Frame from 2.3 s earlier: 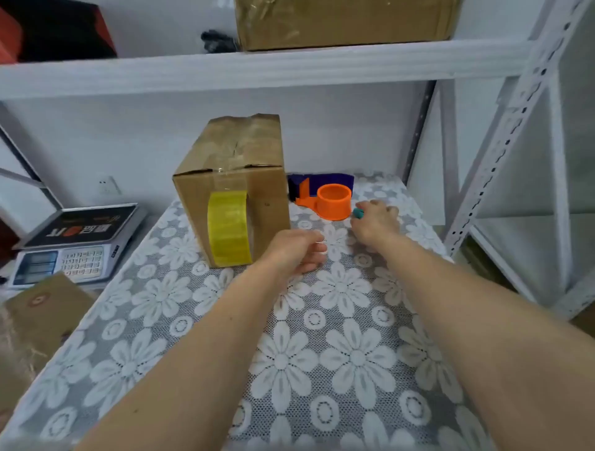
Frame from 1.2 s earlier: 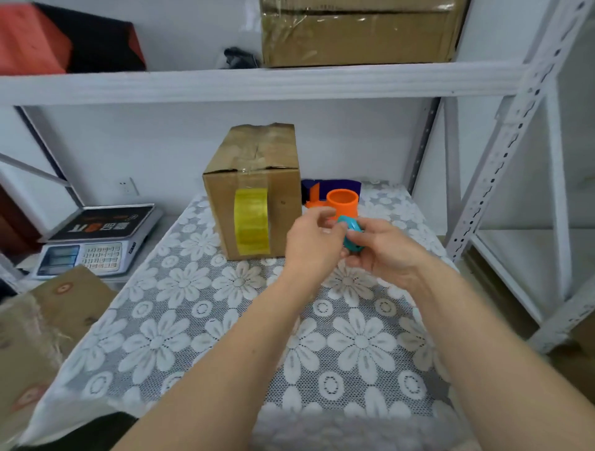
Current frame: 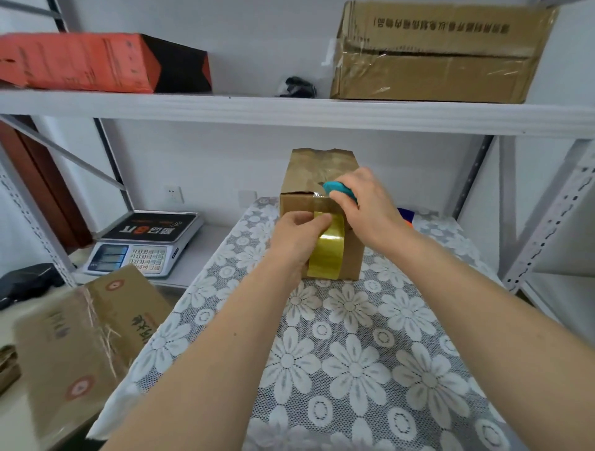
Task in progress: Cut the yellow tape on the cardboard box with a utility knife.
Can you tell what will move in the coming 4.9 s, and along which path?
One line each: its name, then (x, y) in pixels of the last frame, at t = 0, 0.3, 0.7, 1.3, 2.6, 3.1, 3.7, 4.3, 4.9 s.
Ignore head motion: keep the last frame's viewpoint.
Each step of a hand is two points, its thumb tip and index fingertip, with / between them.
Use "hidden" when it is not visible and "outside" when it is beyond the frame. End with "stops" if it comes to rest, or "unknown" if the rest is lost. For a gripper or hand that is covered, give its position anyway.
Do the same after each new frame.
yellow tape roll: (325, 245) (321, 245) (321, 248) (327, 247) (329, 246) (330, 247) (328, 244) (351, 270) (370, 295)
small teal utility knife: (339, 191) (337, 191) (337, 192) (335, 203) (325, 201) (324, 205) (352, 208) (389, 229) (400, 277)
left hand: (333, 212)/(318, 214) (325, 212)/(331, 222) (326, 216)/(333, 223) (328, 206)/(326, 220) (326, 201)/(324, 222) (323, 215)/(327, 225) (320, 215)/(321, 222) (368, 243)/(364, 254) (375, 318)/(369, 309)
right hand: (333, 188)/(330, 189) (332, 191)/(327, 191) (330, 192)/(325, 192) (330, 203)/(325, 193) (328, 198)/(330, 206) (325, 200)/(328, 203) (360, 204)/(360, 205) (393, 230)/(386, 217) (395, 281)/(394, 271)

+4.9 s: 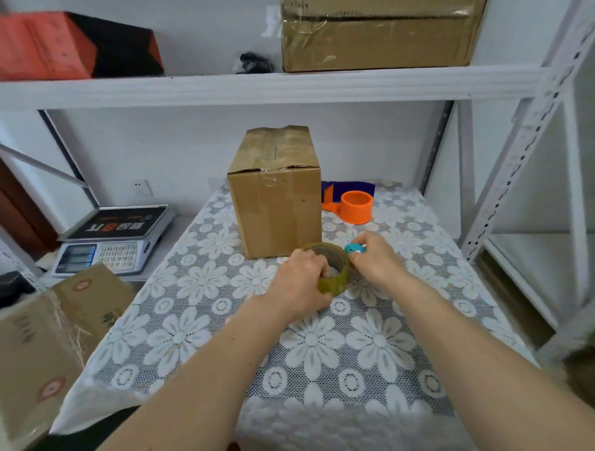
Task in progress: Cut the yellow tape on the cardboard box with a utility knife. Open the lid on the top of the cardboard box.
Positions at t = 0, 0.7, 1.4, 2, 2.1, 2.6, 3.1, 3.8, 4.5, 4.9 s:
small teal utility knife: (355, 248) (354, 264) stops
left hand: (331, 289)/(325, 281) (318, 237)/(304, 210) (264, 208)/(249, 156) (270, 208)/(249, 163) (271, 208)/(249, 163) (272, 208)/(248, 162) (269, 209)/(248, 163) (271, 207)/(248, 161) (253, 215)/(243, 175) (276, 259)/(265, 288)
right hand: (352, 252)/(351, 243) (345, 217)/(348, 204) (262, 167)/(270, 154) (247, 187)/(272, 163) (250, 187)/(272, 161) (273, 186)/(278, 156) (249, 178)/(272, 163) (260, 184)/(274, 162) (301, 184)/(287, 154) (353, 243)/(345, 250)

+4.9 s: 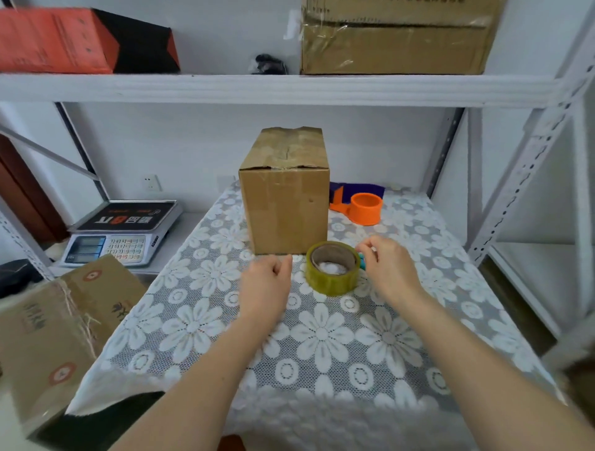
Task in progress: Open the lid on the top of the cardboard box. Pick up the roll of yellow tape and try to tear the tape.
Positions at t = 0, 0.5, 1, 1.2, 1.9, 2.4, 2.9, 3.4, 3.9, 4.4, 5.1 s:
yellow tape roll: (332, 268) (331, 267) (335, 260) (332, 252) (332, 235) (318, 251) (326, 247) (321, 249) (323, 256) (336, 252) (332, 263)
left hand: (288, 255)/(277, 282) (297, 253)/(287, 280) (298, 247)/(294, 274) (301, 241)/(316, 255) (342, 266)/(338, 258) (307, 239)/(314, 244) (333, 271)/(332, 236) (329, 262)/(328, 241) (312, 244)/(322, 242) (344, 259)/(347, 238) (325, 262)/(337, 258)
right hand: (363, 242)/(356, 249) (338, 293)/(339, 268) (334, 279)/(346, 274) (333, 269)/(340, 268) (340, 235)/(332, 252) (324, 267)/(322, 259) (335, 239)/(329, 256) (330, 249)/(325, 245) (325, 251)/(326, 245) (339, 239)/(346, 252) (338, 263)/(345, 283)

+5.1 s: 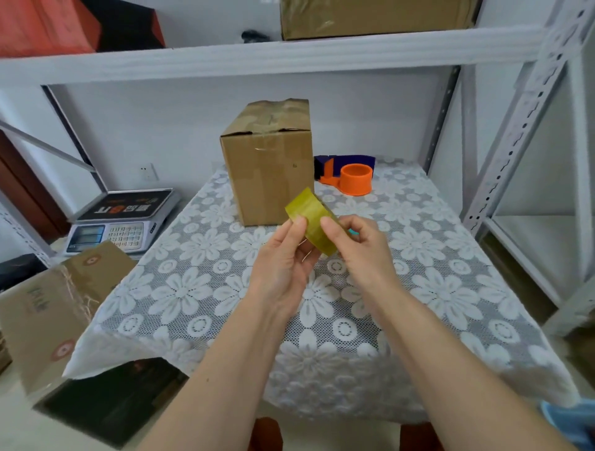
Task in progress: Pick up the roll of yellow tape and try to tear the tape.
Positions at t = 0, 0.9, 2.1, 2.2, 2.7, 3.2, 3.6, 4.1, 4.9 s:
yellow tape roll: (313, 221) (342, 225) (311, 240) (313, 239) (321, 243) (311, 234) (319, 240) (336, 247) (335, 248)
left hand: (305, 220)/(318, 215) (336, 246)/(293, 215) (302, 221)/(321, 233) (305, 223)/(325, 236) (339, 264)/(307, 202) (305, 234)/(303, 222) (309, 233)/(318, 228) (324, 239)/(334, 233) (323, 239)/(340, 239)
right hand: (318, 218)/(327, 240) (331, 230)/(372, 189) (309, 238)/(300, 236) (312, 233)/(302, 237) (327, 224)/(308, 237) (311, 245)/(298, 234) (319, 224)/(311, 247) (349, 221)/(324, 239) (339, 223)/(325, 246)

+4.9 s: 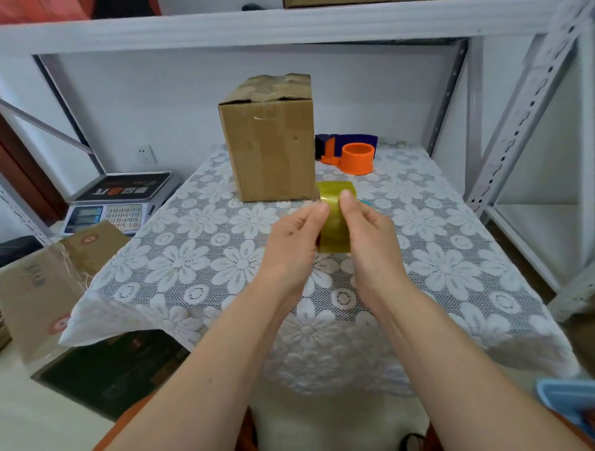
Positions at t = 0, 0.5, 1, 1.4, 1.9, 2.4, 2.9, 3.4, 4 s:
yellow tape roll: (336, 217) (335, 216) (323, 215) (340, 217) (331, 211) (324, 213) (329, 216) (336, 210) (318, 214)
left hand: (324, 206)/(341, 208) (331, 209)/(340, 207) (314, 199)/(326, 208) (331, 213)/(342, 210) (324, 205)/(334, 202) (320, 199)/(327, 199) (325, 206)/(333, 203) (328, 209)/(332, 203) (324, 205)/(322, 194)
right hand: (340, 189)/(325, 215) (351, 194)/(320, 208) (322, 205)/(311, 224) (344, 194)/(321, 211) (334, 199)/(323, 215) (324, 207)/(320, 222) (336, 198)/(327, 218) (345, 191)/(336, 216) (326, 209)/(323, 230)

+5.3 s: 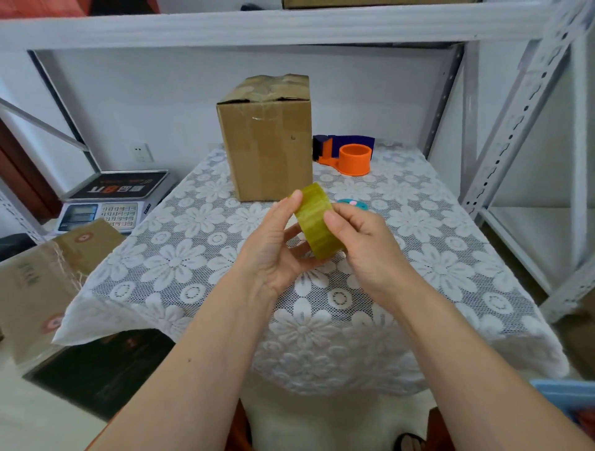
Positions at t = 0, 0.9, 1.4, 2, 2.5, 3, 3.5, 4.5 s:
yellow tape roll: (318, 219) (328, 199) (330, 207) (312, 208) (333, 205) (330, 208) (338, 208) (337, 209)
left hand: (308, 196)/(310, 205) (315, 205)/(318, 200) (336, 220)/(331, 228) (333, 218)/(334, 203) (354, 229)/(353, 208) (346, 235)/(345, 224) (355, 229)/(365, 211) (354, 234)/(355, 210)
right hand: (322, 212)/(305, 214) (332, 206)/(313, 199) (352, 216)/(345, 223) (337, 196)/(309, 213) (353, 191)/(324, 191) (344, 197)/(315, 198) (354, 196)/(329, 195) (353, 198)/(328, 198)

